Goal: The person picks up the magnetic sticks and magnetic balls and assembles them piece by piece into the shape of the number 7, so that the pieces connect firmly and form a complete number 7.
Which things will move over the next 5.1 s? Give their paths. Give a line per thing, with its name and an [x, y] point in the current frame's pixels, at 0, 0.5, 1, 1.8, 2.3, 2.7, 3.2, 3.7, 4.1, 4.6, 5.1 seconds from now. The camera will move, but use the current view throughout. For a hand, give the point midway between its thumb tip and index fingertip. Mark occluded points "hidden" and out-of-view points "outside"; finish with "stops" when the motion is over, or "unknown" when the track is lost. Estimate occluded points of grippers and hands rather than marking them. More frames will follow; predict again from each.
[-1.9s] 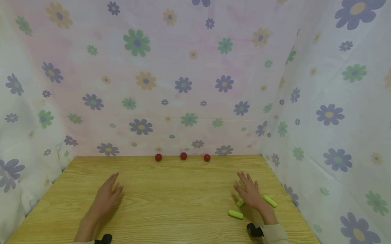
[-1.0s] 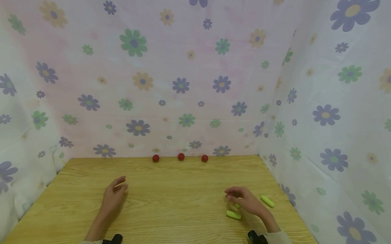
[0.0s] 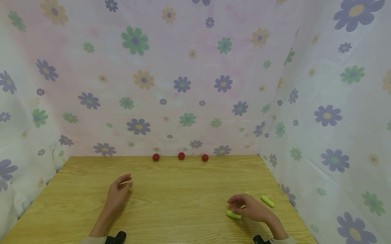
short yellow-green magnetic stick: [234, 215] [232, 218] [226, 216] [219, 206] [215, 202] [213, 197] [209, 194] [201, 189] [197, 188] stops
red magnetic ball: [156, 157] [156, 157] [156, 157] [156, 157] [156, 157] [156, 157] [156, 157] [156, 157] [156, 158] [156, 162] [153, 165]
left hand: [134, 178] [135, 178] [136, 178] [142, 173] [146, 170] [150, 168] [154, 163] [158, 157] [161, 157] [162, 162] [159, 165]
right hand: [233, 207] [230, 214] [226, 214] [219, 207] [217, 203] [215, 198] [213, 193] [206, 188] [203, 187] stops

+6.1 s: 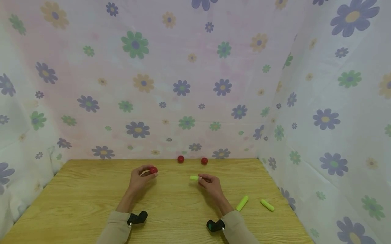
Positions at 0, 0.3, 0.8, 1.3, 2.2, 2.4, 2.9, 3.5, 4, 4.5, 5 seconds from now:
short yellow-green magnetic stick: [195, 178] [195, 177] [191, 180] [189, 180] [184, 181] [183, 181] [180, 182] [180, 182] stops
red magnetic ball: [153, 171] [155, 174] [158, 176] [160, 177] [163, 178] [164, 179] [166, 180] [168, 181] [168, 182] stops
left hand: [158, 171] [159, 174] [162, 177] [164, 178] [167, 179] [168, 180] [170, 181] [173, 182] [173, 182] stops
right hand: [202, 178] [201, 178] [197, 179] [196, 179] [191, 182] [190, 182] [187, 183] stops

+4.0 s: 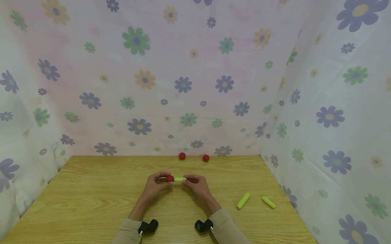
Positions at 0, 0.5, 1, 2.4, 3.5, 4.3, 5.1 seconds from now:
right hand: [187, 180] [186, 181] [188, 181] [194, 179] [209, 169] [215, 160] [210, 157]

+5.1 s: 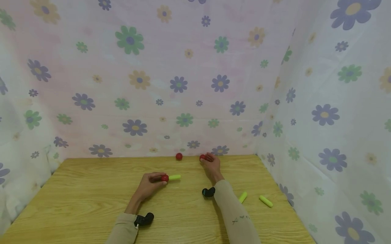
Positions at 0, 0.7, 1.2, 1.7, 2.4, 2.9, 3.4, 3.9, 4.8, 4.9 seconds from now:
red magnetic ball: [203, 158] [203, 158] [203, 159] [204, 161] [200, 165] [197, 167] [194, 170] [191, 174] [186, 178] [185, 178]
right hand: [207, 157] [207, 157] [207, 159] [208, 161] [204, 165] [201, 167] [197, 170] [194, 174] [188, 179] [188, 179]

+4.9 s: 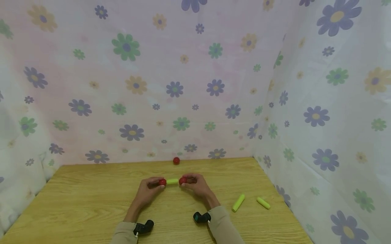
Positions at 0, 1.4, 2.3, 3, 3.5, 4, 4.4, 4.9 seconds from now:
right hand: [185, 182] [187, 182] [190, 180] [193, 179] [205, 178] [230, 188] [243, 200] [237, 198]

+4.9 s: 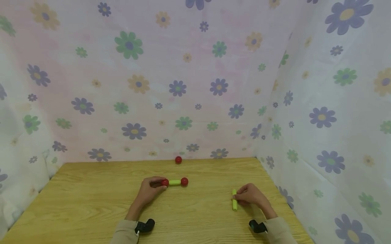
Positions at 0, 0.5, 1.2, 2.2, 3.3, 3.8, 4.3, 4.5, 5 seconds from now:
long yellow-green magnetic stick: [235, 200] [234, 197] [231, 194] [218, 197] [191, 209] [188, 208] [187, 206] [186, 205] [185, 203]
right hand: [239, 199] [237, 195] [236, 191] [222, 193] [195, 205] [193, 204] [192, 202] [190, 201] [189, 198]

